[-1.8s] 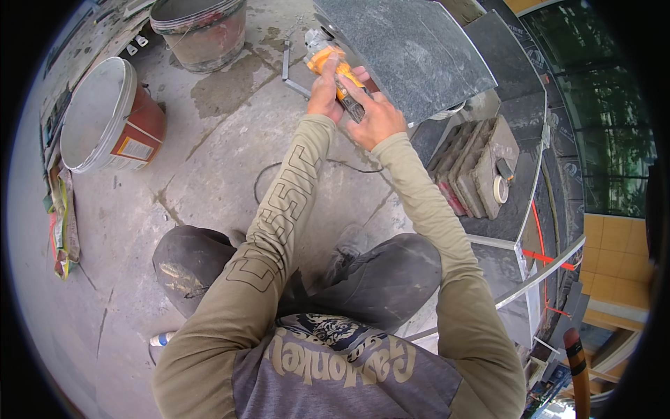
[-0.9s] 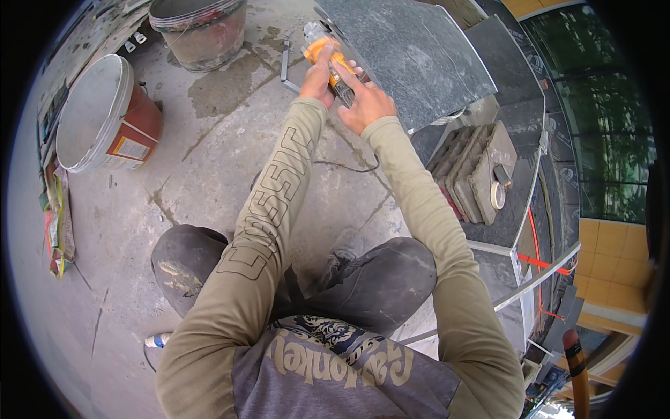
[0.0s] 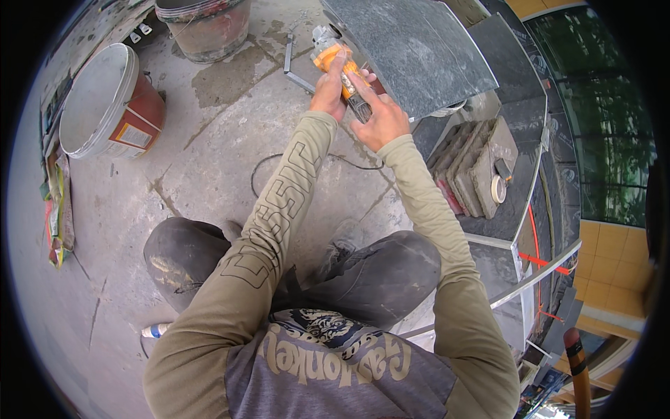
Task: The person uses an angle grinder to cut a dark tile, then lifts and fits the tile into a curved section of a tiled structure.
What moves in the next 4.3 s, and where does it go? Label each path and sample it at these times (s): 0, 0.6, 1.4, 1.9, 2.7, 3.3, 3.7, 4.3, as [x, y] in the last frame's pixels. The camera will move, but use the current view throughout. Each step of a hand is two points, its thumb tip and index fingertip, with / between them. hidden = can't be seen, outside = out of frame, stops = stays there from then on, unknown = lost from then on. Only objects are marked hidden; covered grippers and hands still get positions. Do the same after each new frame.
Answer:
orange angle grinder: [341, 71] [338, 67] [334, 60] [334, 56] [339, 71] [342, 76] [344, 78] [339, 69]
left hand: [339, 53]/[351, 58] [336, 48]/[349, 55] [332, 41]/[345, 49] [332, 38]/[346, 47] [338, 51]/[350, 58] [339, 55]/[354, 66] [341, 58]/[356, 67] [337, 49]/[352, 59]
right hand: [359, 124]/[353, 75] [356, 118]/[350, 70] [353, 109]/[346, 63] [351, 104]/[345, 58] [356, 121]/[350, 74] [360, 126]/[354, 80] [361, 130]/[356, 82] [358, 120]/[352, 72]

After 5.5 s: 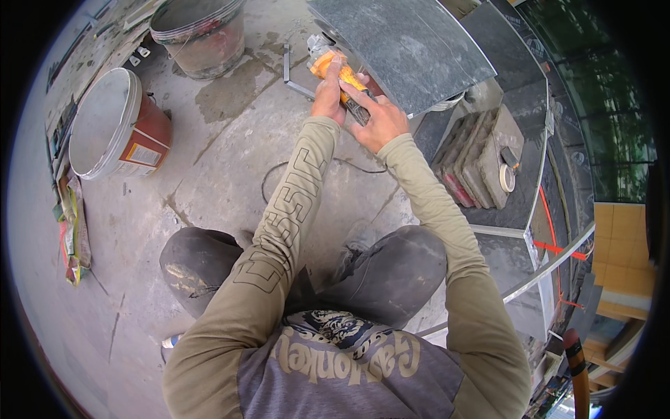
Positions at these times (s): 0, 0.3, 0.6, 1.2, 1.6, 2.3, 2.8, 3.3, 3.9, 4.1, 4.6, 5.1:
orange angle grinder: [338, 78] [340, 82] [342, 84] [346, 88] [346, 86] [339, 79] [335, 73] [336, 71] [345, 87] [346, 89] [350, 93] [352, 95]
left hand: [333, 58]/[348, 64] [336, 62]/[350, 67] [338, 65]/[352, 71] [340, 69]/[357, 75] [340, 67]/[357, 76] [335, 59]/[350, 66] [331, 55]/[345, 61] [331, 51]/[345, 58] [340, 68]/[355, 75] [341, 69]/[357, 76] [346, 73]/[361, 79] [348, 77]/[364, 82]
right hand: [359, 125]/[346, 86] [362, 131]/[348, 91] [364, 131]/[351, 92] [368, 137]/[355, 96] [367, 135]/[354, 96] [360, 126]/[347, 84] [359, 121]/[344, 80] [356, 117]/[342, 77] [366, 136]/[353, 95] [367, 138]/[355, 97] [373, 143]/[358, 102] [375, 145]/[363, 105]

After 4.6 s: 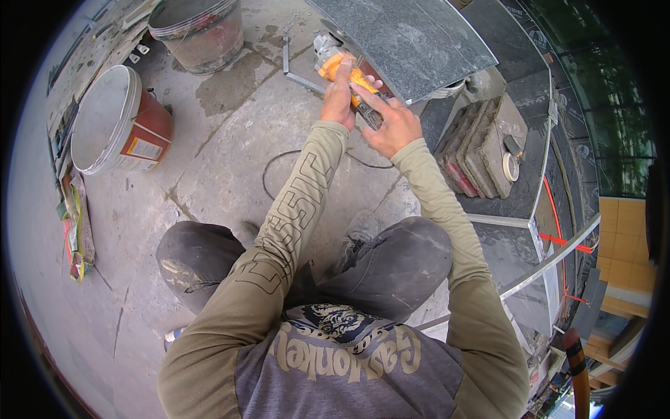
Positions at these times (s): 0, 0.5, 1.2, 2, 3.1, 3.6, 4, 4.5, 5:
orange angle grinder: [348, 80] [351, 82] [345, 76] [339, 67] [338, 66] [347, 82] [348, 80] [344, 74] [341, 71]
left hand: [344, 60]/[359, 67] [346, 64]/[363, 69] [340, 57]/[356, 63] [333, 48]/[349, 56] [335, 47]/[351, 55] [344, 61]/[357, 66] [345, 61]/[357, 66] [341, 56]/[356, 61] [339, 52]/[353, 57]
right hand: [372, 130]/[357, 88] [374, 132]/[361, 91] [369, 125]/[355, 83] [361, 114]/[344, 73] [360, 115]/[345, 71] [371, 131]/[356, 87] [369, 129]/[357, 87] [367, 124]/[352, 80] [365, 117]/[350, 74]

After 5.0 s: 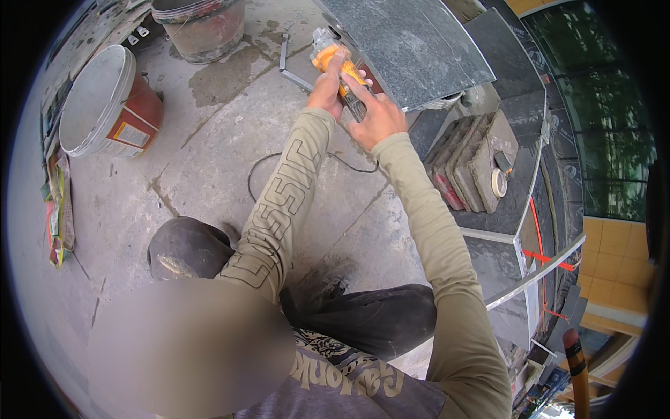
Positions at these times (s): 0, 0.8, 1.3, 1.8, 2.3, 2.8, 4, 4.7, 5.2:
orange angle grinder: [339, 72] [344, 81] [349, 89] [352, 95] [347, 86] [343, 80] [342, 78] [353, 96] [351, 92]
left hand: [339, 53]/[353, 60] [345, 60]/[356, 68] [347, 69]/[360, 75] [351, 74]/[364, 81] [346, 66]/[359, 73] [343, 60]/[357, 67] [341, 56]/[354, 64] [352, 75]/[364, 81] [351, 72]/[363, 80]
right hand: [358, 122]/[347, 77] [363, 134]/[353, 87] [368, 144]/[359, 96] [371, 149]/[362, 103] [367, 139]/[357, 93] [362, 132]/[352, 86] [357, 127]/[345, 86] [371, 149]/[360, 109] [371, 147]/[360, 106]

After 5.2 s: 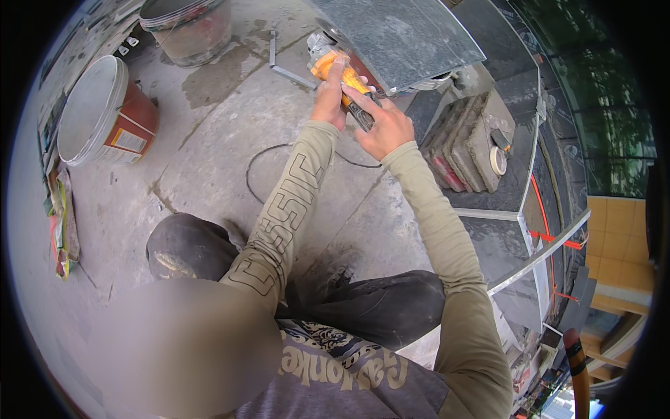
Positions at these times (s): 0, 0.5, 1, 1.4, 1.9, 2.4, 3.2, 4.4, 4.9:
orange angle grinder: [340, 79] [333, 68] [338, 75] [346, 85] [348, 89] [344, 79] [338, 69] [353, 97] [343, 83]
left hand: [338, 60]/[352, 67] [332, 47]/[345, 54] [336, 54]/[350, 63] [344, 65]/[356, 72] [348, 69]/[362, 76] [339, 58]/[355, 66] [335, 50]/[349, 57] [351, 75]/[364, 80] [340, 63]/[353, 68]
right hand: [365, 130]/[350, 91] [354, 114]/[339, 76] [359, 123]/[345, 83] [370, 138]/[356, 98] [372, 142]/[358, 101] [363, 130]/[351, 88] [358, 116]/[344, 75] [374, 149]/[362, 106] [366, 133]/[354, 91]

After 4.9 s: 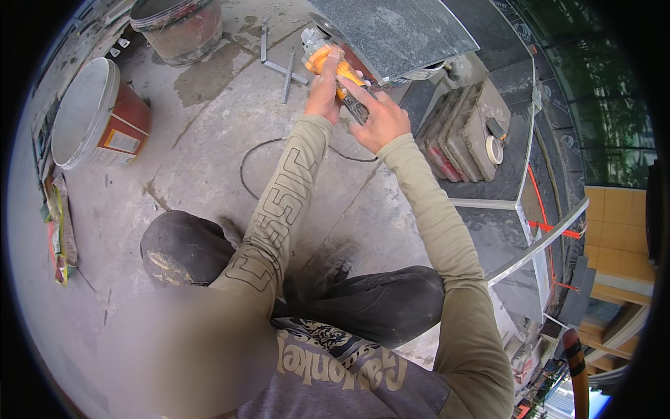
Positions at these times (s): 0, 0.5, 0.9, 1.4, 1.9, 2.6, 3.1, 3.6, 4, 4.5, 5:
orange angle grinder: [335, 73] [329, 63] [334, 70] [343, 83] [346, 89] [345, 86] [337, 76] [335, 72] [334, 66] [344, 83] [350, 91]
left hand: [331, 53]/[345, 58] [326, 44]/[341, 49] [330, 49]/[344, 56] [341, 61]/[354, 66] [345, 68]/[357, 71] [342, 64]/[356, 70] [335, 55]/[350, 61] [333, 51]/[347, 57] [331, 45]/[345, 51] [343, 65]/[355, 67] [348, 73]/[362, 75]
right hand: [360, 123]/[345, 81] [353, 112]/[337, 69] [357, 118]/[342, 76] [367, 135]/[354, 90] [370, 142]/[357, 98] [370, 140]/[353, 94] [363, 127]/[345, 82] [359, 123]/[343, 76] [354, 116]/[340, 71] [364, 135]/[356, 90] [373, 142]/[363, 99]

